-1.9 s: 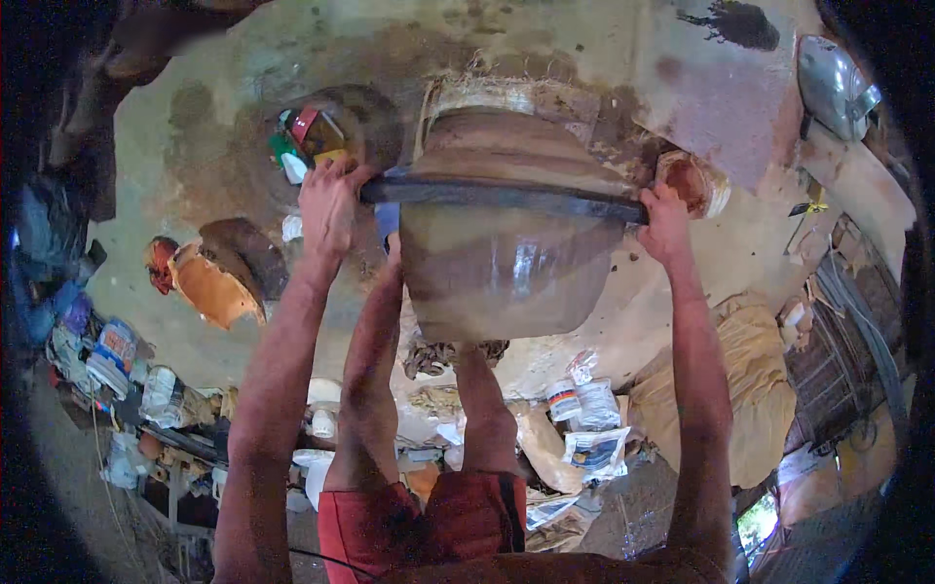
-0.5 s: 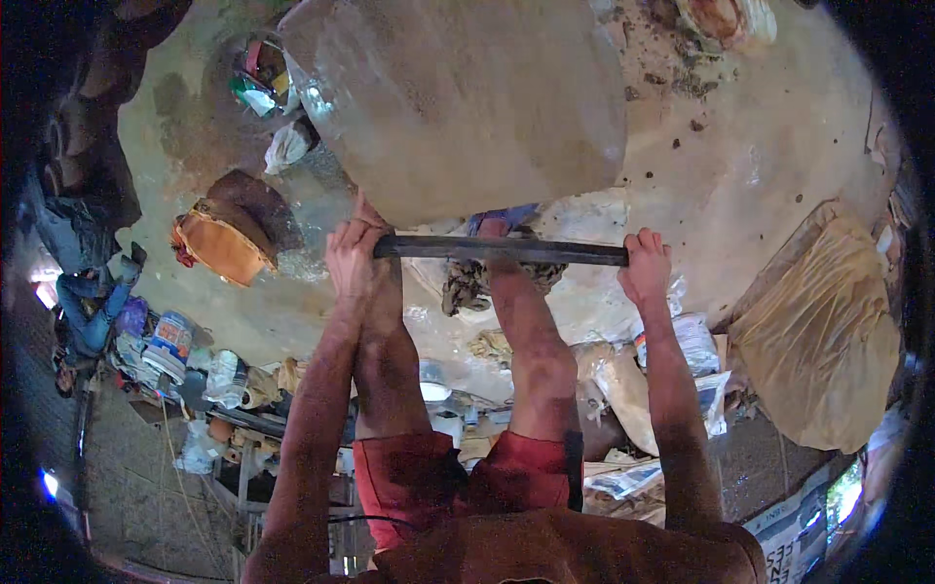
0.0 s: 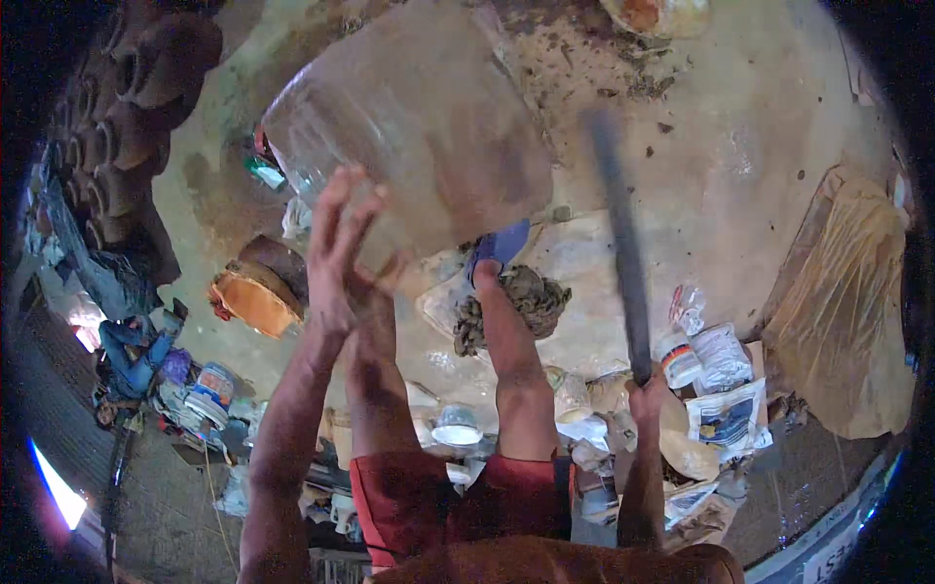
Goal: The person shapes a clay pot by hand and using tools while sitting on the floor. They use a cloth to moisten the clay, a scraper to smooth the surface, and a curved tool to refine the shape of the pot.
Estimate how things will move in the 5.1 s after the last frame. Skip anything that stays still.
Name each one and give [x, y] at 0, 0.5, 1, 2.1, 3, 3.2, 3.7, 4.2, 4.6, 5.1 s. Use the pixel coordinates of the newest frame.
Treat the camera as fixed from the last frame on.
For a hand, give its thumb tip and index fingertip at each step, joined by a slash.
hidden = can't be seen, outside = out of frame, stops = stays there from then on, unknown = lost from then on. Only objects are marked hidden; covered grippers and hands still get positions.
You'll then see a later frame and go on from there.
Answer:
long dark cutting bar: [625, 248] [643, 137] [616, 122] [616, 122] hidden hidden hidden hidden hidden hidden
flat clay slab: [416, 131] [416, 131] [411, 146] [280, 286] [224, 364] [201, 343] [273, 299] [275, 285] [265, 295] [270, 277]
left hand: [395, 246]/[378, 191] [451, 43]/outside [434, 44]/[469, 24] [197, 356]/[212, 331] [221, 399]/[216, 387] [206, 379]/[199, 370] [277, 345]/[271, 338] [279, 340]/[261, 332] [278, 337]/[254, 331] [222, 303]/[216, 288]
right hand: [629, 378]/[636, 366] [580, 136]/[589, 149] [516, 172]/[545, 165] [390, 404]/[372, 373] [232, 387]/[220, 378] [217, 362]/[204, 356] [310, 323]/[297, 319] [312, 302]/[316, 280] [292, 316]/[289, 303] [254, 266]/[257, 245]

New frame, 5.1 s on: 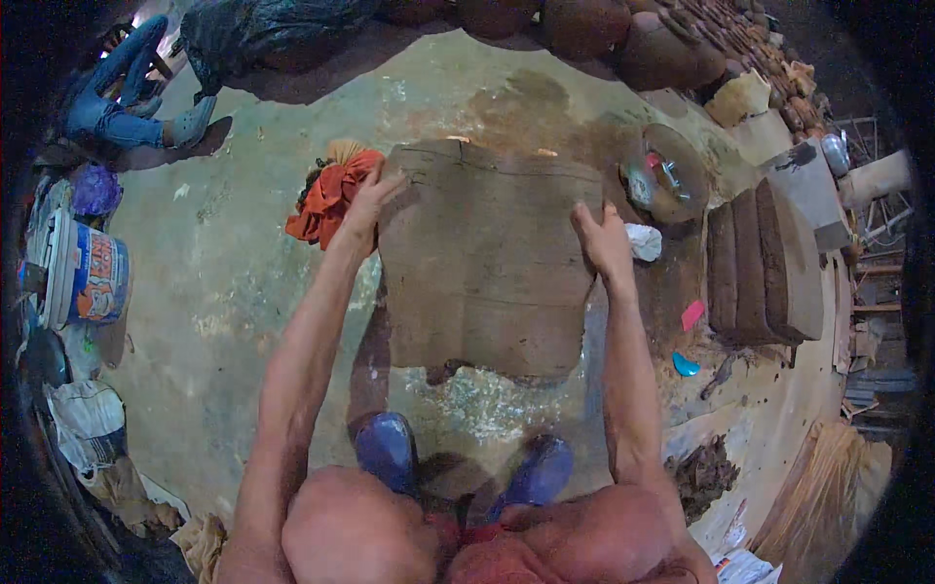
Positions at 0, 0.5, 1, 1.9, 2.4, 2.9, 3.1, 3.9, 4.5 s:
flat clay slab: [489, 255] [486, 267] [495, 260] [495, 271] [511, 319] [514, 329] [506, 322] [509, 304] [508, 297]
left hand: [402, 174]/[395, 161] [450, 188]/[447, 142] [423, 191]/[383, 147] [412, 249]/[425, 234] [445, 331]/[417, 272] [439, 284]/[405, 233] [436, 246]/[412, 200] [448, 251]/[444, 212] [434, 254]/[431, 223]
right hand: [584, 209]/[604, 204] [546, 207]/[556, 179] [579, 215]/[612, 184] [581, 284]/[592, 261] [575, 360]/[614, 319] [592, 410]/[613, 343] [511, 406]/[521, 332] [474, 287]/[518, 238] [507, 239]/[536, 199]

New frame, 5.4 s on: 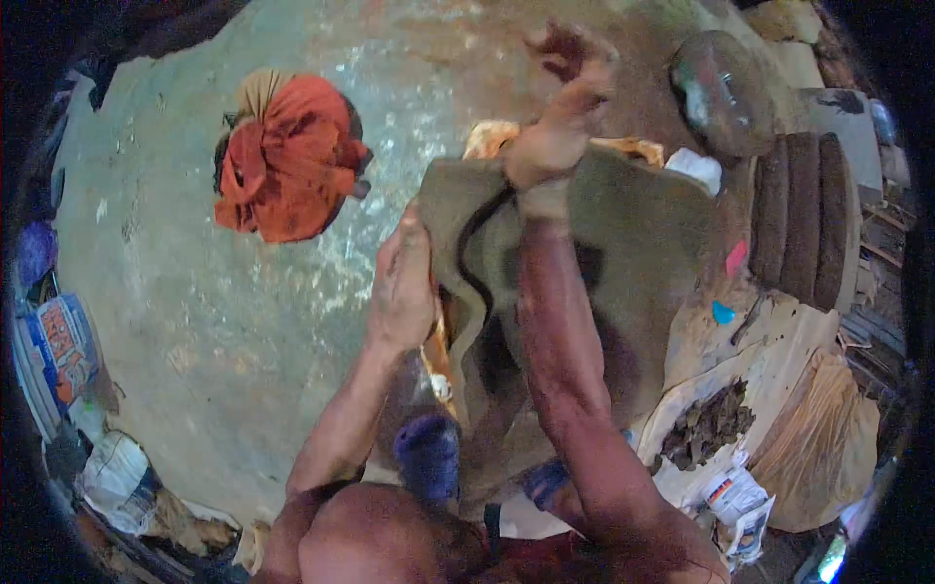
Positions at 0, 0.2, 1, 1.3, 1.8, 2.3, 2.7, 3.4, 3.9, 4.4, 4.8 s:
flat clay slab: [562, 292] [559, 290] [563, 289] [571, 278] [563, 291] [554, 281] [564, 305] [572, 314] [558, 297] [558, 279] [546, 270]
orange plaster pot mold: [548, 270] [549, 269] [549, 269] [555, 263] [548, 264] [545, 254] [567, 303] [573, 290] [554, 272] [559, 261] [550, 250]
left hand: [424, 232]/[420, 197] [417, 216]/[441, 202] [450, 210]/[441, 187] [426, 185]/[455, 176] [439, 157]/[481, 166] [477, 131]/[467, 108] [592, 373]/[612, 316] unknown
right hand: [601, 130]/[577, 51] [616, 110]/[590, 36] [561, 229]/[581, 122] [576, 260]/[602, 152] [487, 274]/[552, 197] [555, 346]/[612, 278] [636, 446]/[656, 371] [697, 340]/[709, 286] [695, 342]/[673, 292] [706, 340]/[688, 279] [703, 328]/[672, 274]

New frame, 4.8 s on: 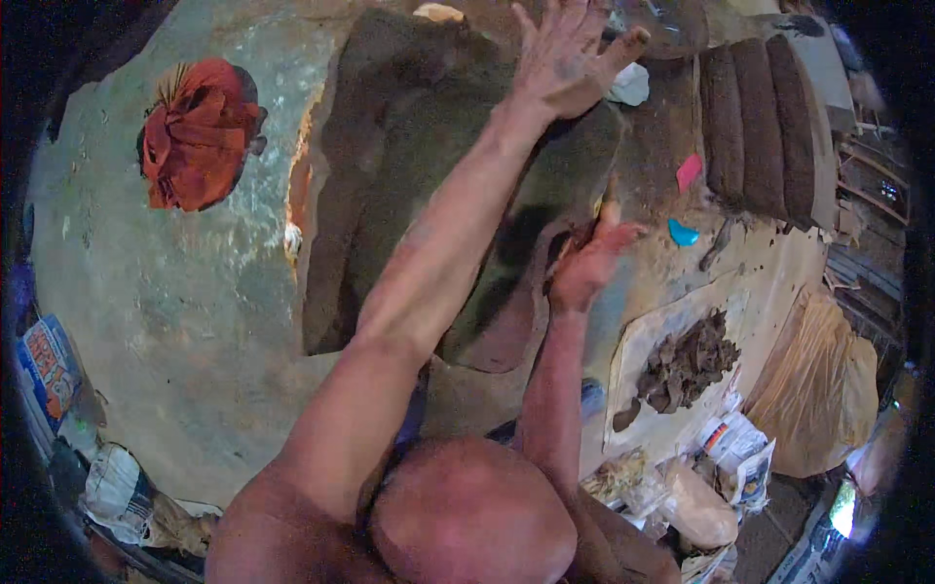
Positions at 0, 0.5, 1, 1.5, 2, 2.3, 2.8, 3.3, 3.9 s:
flat clay slab: [446, 182] [456, 180] [452, 197] [456, 202] [426, 225] [440, 198] [452, 193] stops
orange plaster pot mold: [446, 161] [454, 158] [447, 175] [453, 184] [425, 210] [443, 184] [451, 175] stops
left hand: [655, 54]/outside [634, 101]/[585, 17] [590, 150]/[549, 73] [585, 251]/[557, 158] [252, 228]/[227, 135] [267, 148]/[301, 115] [292, 160]/[292, 134] [291, 153]/[308, 138] [285, 148]/[324, 132]
right hand: [647, 232]/[609, 182] [652, 223]/[622, 166] [664, 226]/[618, 156] [667, 216]/[635, 149] [723, 221]/[649, 112] [519, 176]/[474, 153] [488, 135]/[435, 133] [356, 113]/[372, 101] [606, 169]/[601, 163]

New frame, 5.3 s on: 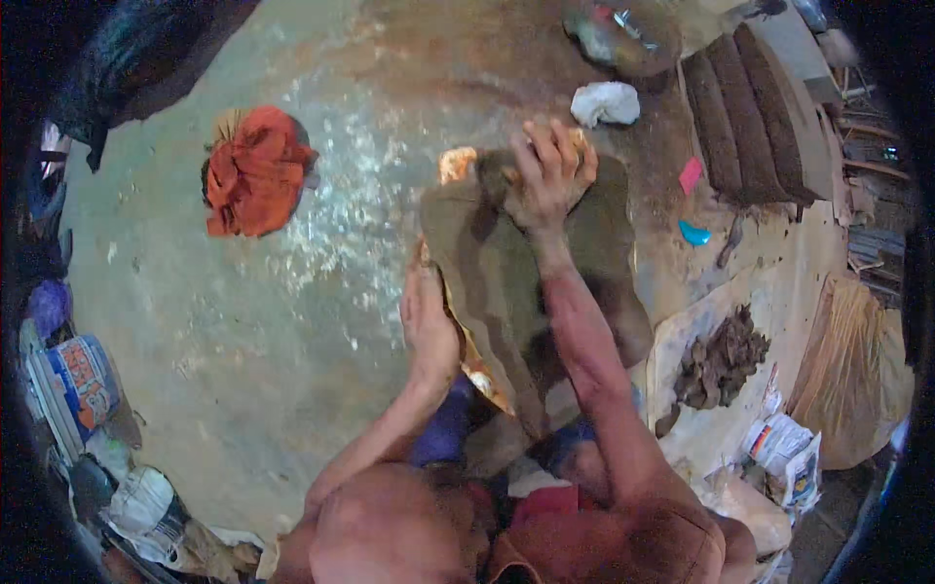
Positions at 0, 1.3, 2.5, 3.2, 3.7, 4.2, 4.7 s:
left hand: [429, 272]/[421, 252] [418, 210]/[405, 181] [485, 140]/[475, 132] [494, 145]/[485, 130] [500, 152]/[478, 128] [494, 171]/[488, 149] [494, 209]/[508, 155]
right hand: [512, 169]/[525, 138] [534, 87]/[563, 58] [546, 164]/[578, 140] [532, 170]/[574, 150] [522, 148]/[567, 126] [553, 163]/[542, 139] [551, 206]/[543, 163]

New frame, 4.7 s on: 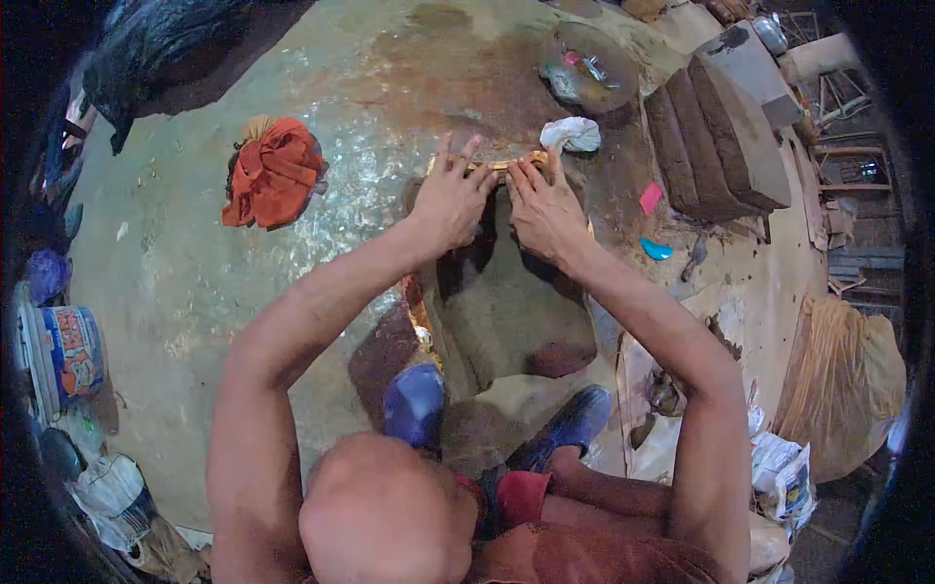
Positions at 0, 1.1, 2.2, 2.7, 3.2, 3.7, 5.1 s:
flat clay slab: [504, 285] [519, 266] [505, 277] [505, 277] [505, 277] [505, 277] [513, 278]
small clay coil: hidden [731, 362] [585, 239] [563, 233] [550, 240] [516, 246] [480, 194]
left hand: [476, 216]/[488, 172] [361, 185]/[382, 185] [564, 160]/[557, 131] [481, 247]/[537, 105] [471, 232]/[554, 135] [447, 205]/[516, 162] [389, 177]/[428, 167]
right hand: [523, 215]/[517, 180] [717, 350]/[721, 371] [608, 255]/[629, 212] [523, 251]/[556, 161] [534, 238]/[571, 130] [545, 191]/[581, 143] [485, 217]/[457, 185]

